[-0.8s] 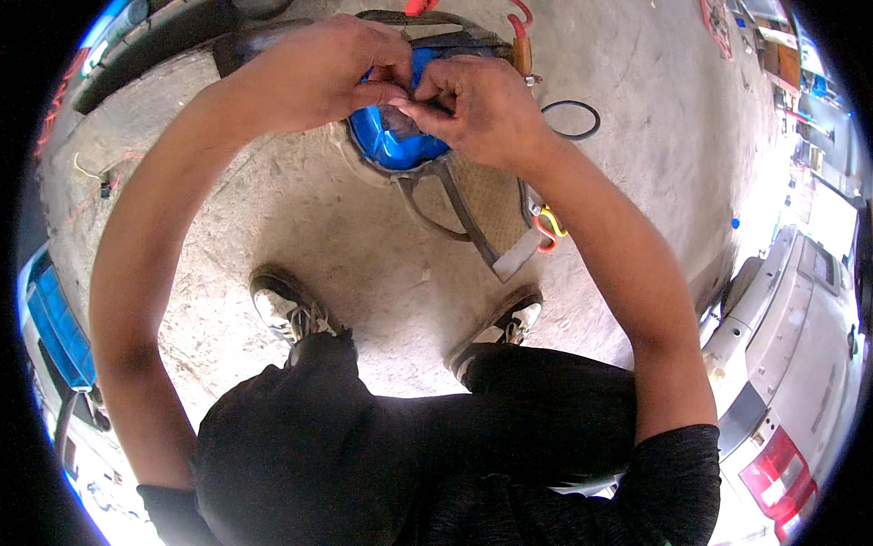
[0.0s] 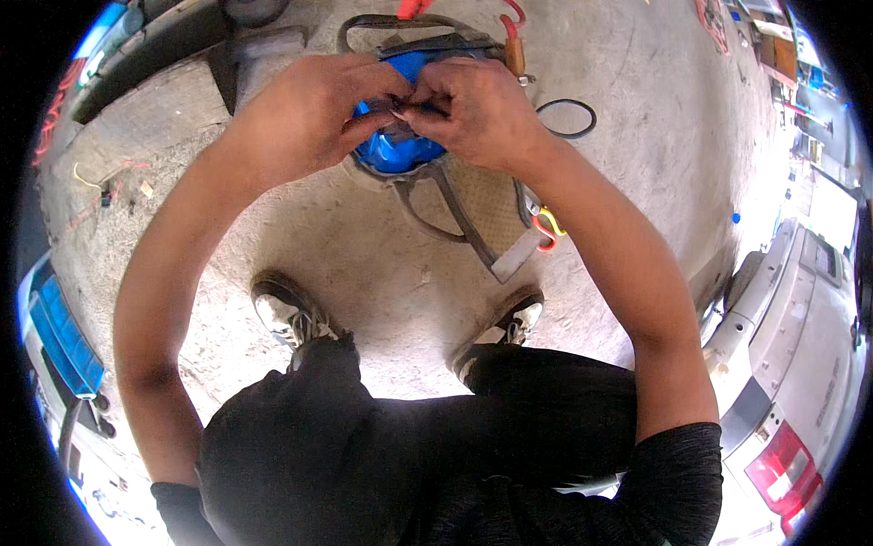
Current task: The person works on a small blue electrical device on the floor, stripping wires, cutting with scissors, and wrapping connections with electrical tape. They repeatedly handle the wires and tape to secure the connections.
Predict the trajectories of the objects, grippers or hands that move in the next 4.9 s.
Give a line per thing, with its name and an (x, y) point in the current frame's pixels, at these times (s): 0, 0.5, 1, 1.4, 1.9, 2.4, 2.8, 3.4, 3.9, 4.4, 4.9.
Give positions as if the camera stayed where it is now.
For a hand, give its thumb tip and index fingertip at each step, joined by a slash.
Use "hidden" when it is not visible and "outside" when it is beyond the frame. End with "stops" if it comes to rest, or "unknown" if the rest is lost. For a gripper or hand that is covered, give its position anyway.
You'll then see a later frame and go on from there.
small dark metal connector piece: (400, 105) (403, 105) (402, 101) (401, 102) (402, 98) (400, 102) (411, 100) (408, 121) stops
left hand: (378, 108)/(398, 89) (373, 111)/(386, 93) (386, 90)/(362, 93) (394, 87)/(386, 70) (389, 88)/(378, 84) (367, 112)/(383, 95) (387, 109)/(383, 99) (394, 111)/(383, 121) (383, 123)/(378, 128) (382, 151)/(384, 146) (390, 127)/(381, 114)
right hand: (404, 122)/(418, 103) (403, 120)/(419, 102) (403, 120)/(416, 104) (405, 121)/(414, 105) (405, 122)/(417, 104) (406, 122)/(417, 104) (424, 123)/(425, 100) (419, 133)/(417, 116) (411, 127)/(419, 104) (407, 147)/(405, 117) (410, 136)/(408, 117)

